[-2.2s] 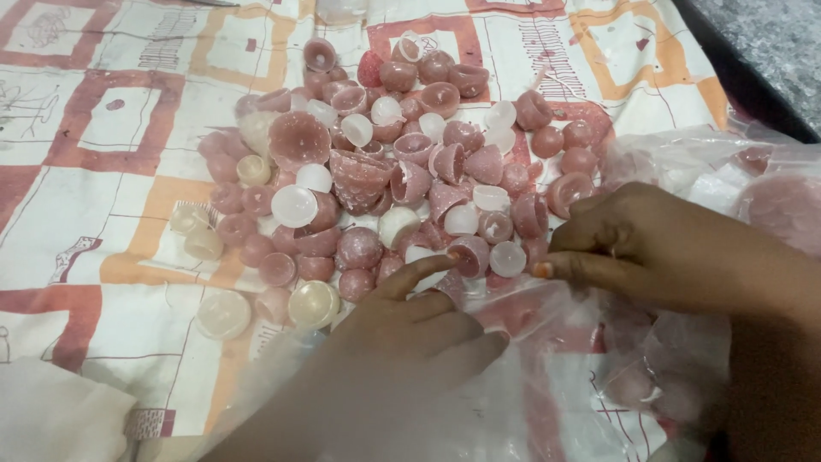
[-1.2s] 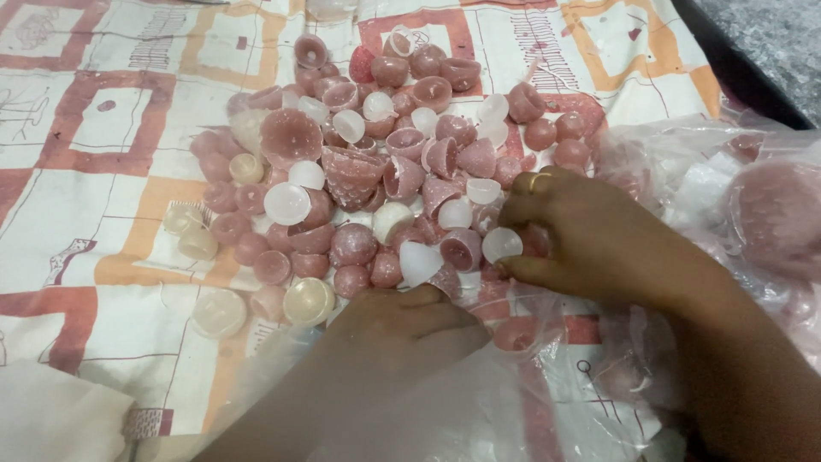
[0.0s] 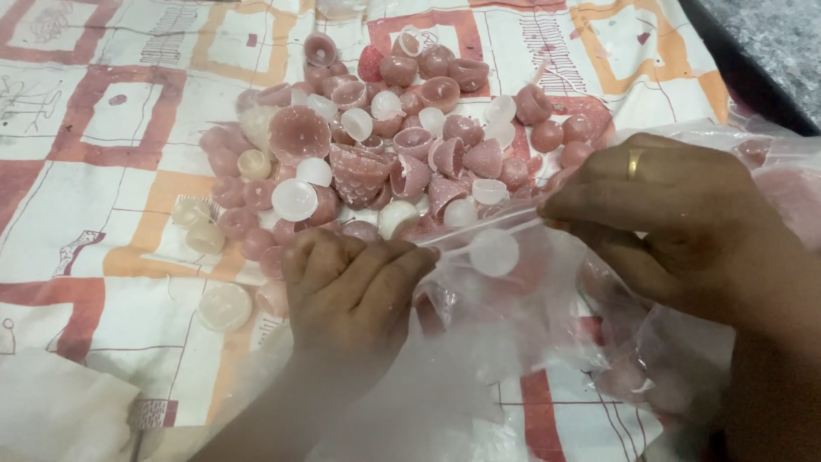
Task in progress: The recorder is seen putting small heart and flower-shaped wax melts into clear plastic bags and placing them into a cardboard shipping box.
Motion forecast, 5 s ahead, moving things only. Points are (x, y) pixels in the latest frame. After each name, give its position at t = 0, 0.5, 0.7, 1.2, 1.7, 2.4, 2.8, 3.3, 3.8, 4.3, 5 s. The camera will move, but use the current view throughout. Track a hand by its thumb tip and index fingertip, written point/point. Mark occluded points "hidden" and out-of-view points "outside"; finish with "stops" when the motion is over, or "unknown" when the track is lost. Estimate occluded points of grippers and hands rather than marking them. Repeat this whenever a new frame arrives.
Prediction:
clear zip bag of small wax cups: (503, 295) (531, 328) (536, 328) (539, 332) (503, 335) (523, 317) (521, 312) (492, 305) (489, 313) (482, 289) (517, 320)
small pink wax cup: (531, 245) (531, 245) (529, 244) (527, 214) (500, 276) (512, 306) (508, 301) hidden hidden hidden hidden
small pale pink wax cup: (491, 220) (491, 220) (491, 220) (491, 220) (491, 220) (491, 222) (507, 189) (502, 242) hidden hidden hidden
left hand: (413, 275)/(429, 257) (460, 394)/(475, 360) (455, 391)/(473, 361) (459, 365)/(480, 330) (447, 342)/(464, 319) (456, 412)/(483, 363) (449, 338)/(470, 313) (438, 305)/(445, 283) (436, 311)/(453, 282) (421, 267)/(418, 241) (419, 356)/(451, 277)
right hand: (560, 241)/(551, 221) (537, 197)/(529, 198) (533, 238)/(549, 226) (537, 239)/(538, 209) (538, 316)/(512, 296) (498, 240)/(490, 202) (502, 226)/(505, 188) (536, 269)/(515, 229) (507, 290)/(494, 276) (552, 253)/(550, 254) (625, 270)/(617, 288)

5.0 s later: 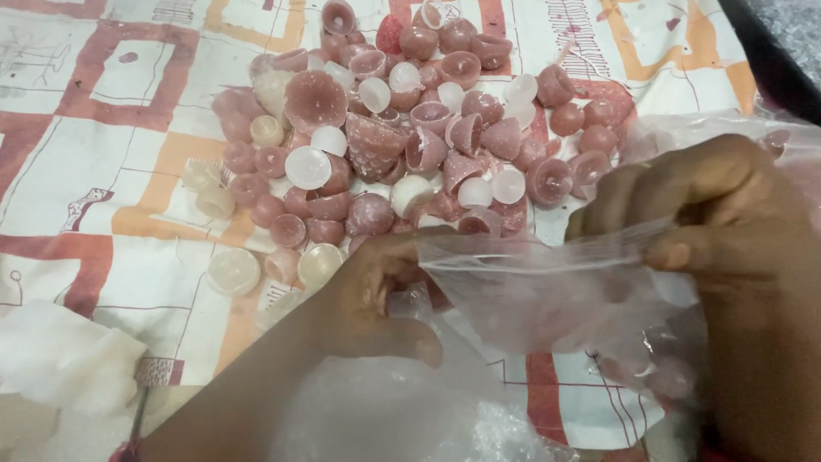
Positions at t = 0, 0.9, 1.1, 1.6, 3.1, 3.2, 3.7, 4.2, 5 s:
clear zip bag of small wax cups: (545, 302) (514, 280) (513, 278) (511, 285) (513, 281) (511, 274) (507, 259) (506, 246) (510, 241)
left hand: (442, 332)/(475, 257) (442, 248)/(450, 236) (445, 253)/(451, 241) (453, 258)/(449, 253) (471, 232)/(472, 227) (473, 211)/(472, 212) (487, 186)/(482, 181) (476, 177)/(462, 161) (472, 184)/(460, 144)
right hand: (666, 255)/(653, 273) (560, 232)/(551, 219) (556, 230)/(547, 220) (541, 250)/(536, 236) (508, 221)/(513, 215) (506, 202)/(514, 196) (499, 175)/(509, 168) (506, 168)/(516, 172) (528, 156)/(545, 155)

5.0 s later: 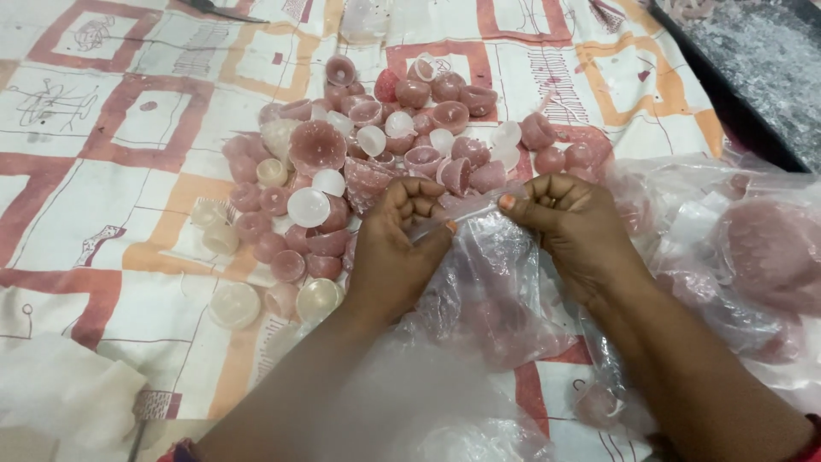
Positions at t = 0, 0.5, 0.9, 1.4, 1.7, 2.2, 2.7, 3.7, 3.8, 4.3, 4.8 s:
left hand: (453, 230)/(442, 194) (457, 231)/(443, 193) (459, 231)/(447, 189) (455, 227)/(437, 184) (453, 229)/(434, 181) (446, 225)/(419, 174) (441, 219)/(417, 176) (449, 222)/(433, 182) (451, 223)/(434, 181) (446, 216)/(433, 184) (438, 210)/(424, 186)
right hand: (506, 204)/(521, 203) (510, 206)/(525, 205) (496, 216)/(496, 211) (497, 212)/(502, 205) (490, 223)/(492, 212) (502, 213)/(504, 207) (495, 217)/(500, 208) (486, 222)/(490, 212) (486, 223)/(491, 214) (491, 215)/(498, 203) (491, 210)/(501, 207)

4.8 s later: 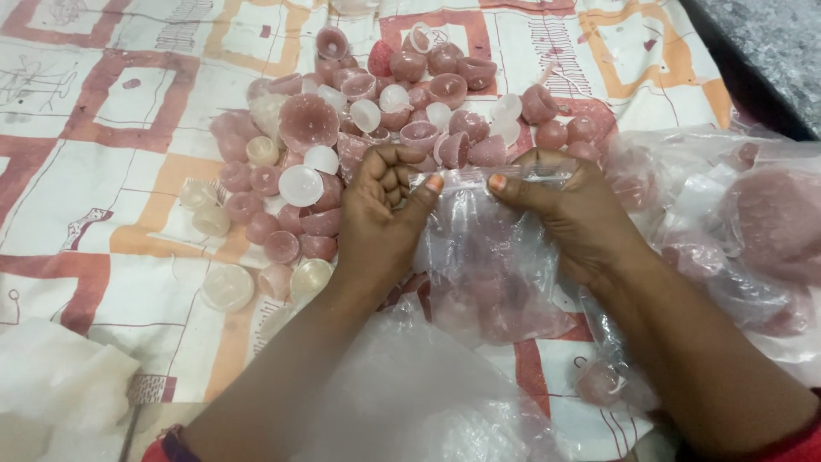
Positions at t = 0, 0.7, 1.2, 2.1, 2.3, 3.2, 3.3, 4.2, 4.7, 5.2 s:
left hand: (439, 185)/(424, 160) (453, 197)/(439, 160) (445, 197)/(424, 153) (439, 192)/(415, 143) (440, 193)/(414, 145) (451, 192)/(411, 128) (454, 199)/(412, 131) (441, 197)/(407, 146) (445, 201)/(414, 145) (446, 195)/(413, 140)
right hand: (495, 184)/(505, 181) (507, 172)/(514, 171) (516, 157)/(527, 164) (496, 179)/(516, 145) (495, 188)/(515, 154) (491, 190)/(497, 183) (484, 192)/(491, 175) (504, 164)/(505, 168) (483, 190)/(487, 185) (516, 165)/(526, 175)

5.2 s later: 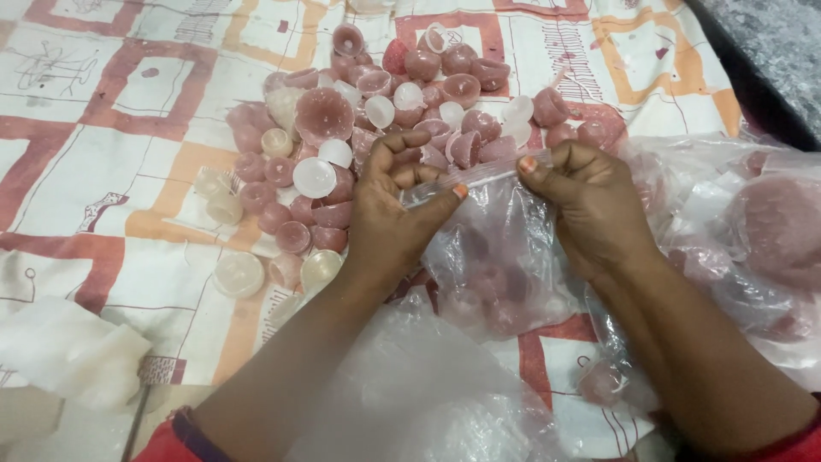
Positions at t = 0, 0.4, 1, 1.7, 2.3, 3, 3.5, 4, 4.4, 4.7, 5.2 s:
clear zip bag of small wax cups: (494, 254) (495, 252) (528, 262) (631, 245) (643, 258) (695, 204) stops
clear zip bag: hidden hidden hidden hidden hidden hidden (467, 386) (468, 282) (465, 264) (443, 274) (446, 286)
left hand: (459, 192)/(426, 136) (452, 189)/(430, 142) (466, 204)/(455, 152) (415, 161)/(416, 135) (414, 164)/(415, 139) (418, 165)/(418, 141) (450, 325)/(481, 310) (455, 233)/(464, 188) (428, 210)/(430, 171) (419, 214)/(423, 204) (411, 230)/(396, 236)
right hand: (528, 164)/(539, 174) (535, 156)/(529, 174) (542, 200)/(533, 203) (635, 270)/(625, 212) (670, 287)/(634, 256) (507, 445)/(498, 373) (540, 315)/(537, 322) (480, 225)/(486, 207) (489, 209)/(476, 174) (482, 245)/(467, 222) (501, 272)/(512, 272)

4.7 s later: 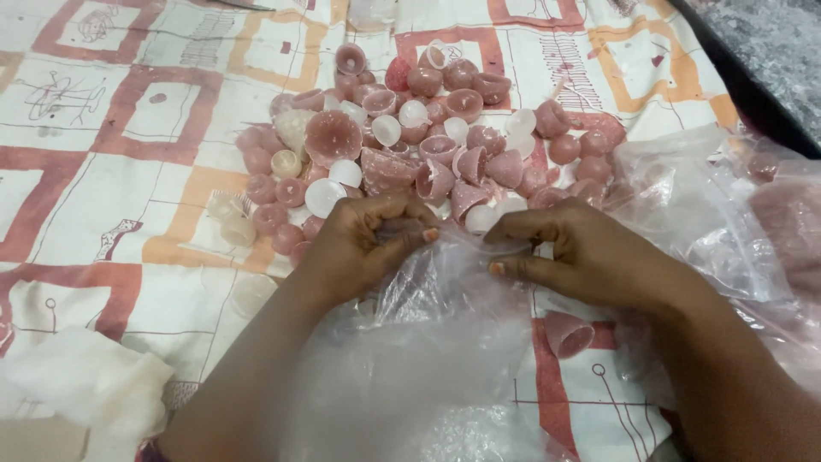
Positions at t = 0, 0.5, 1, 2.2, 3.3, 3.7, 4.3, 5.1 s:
clear zip bag: (455, 295) (460, 309) (471, 307) (500, 293) (499, 294) (494, 304) (482, 299) (460, 269)
large textured pink wax cup: (387, 173) (387, 173) (387, 173) (387, 173) (387, 173) (394, 182) (455, 222) (448, 273)
left hand: (431, 238)/(434, 228) (425, 255)/(409, 261) (428, 255)/(406, 242) (437, 266)/(442, 242) (451, 296)/(427, 258) (439, 293)/(406, 261) (427, 257)/(415, 235) (412, 244)/(384, 237)
right hand: (494, 266)/(477, 242) (515, 294)/(525, 293) (502, 256)/(516, 265) (501, 228)/(486, 231) (511, 200)/(500, 183) (411, 187)/(415, 153) (489, 243)/(461, 216) (526, 248)/(507, 222)

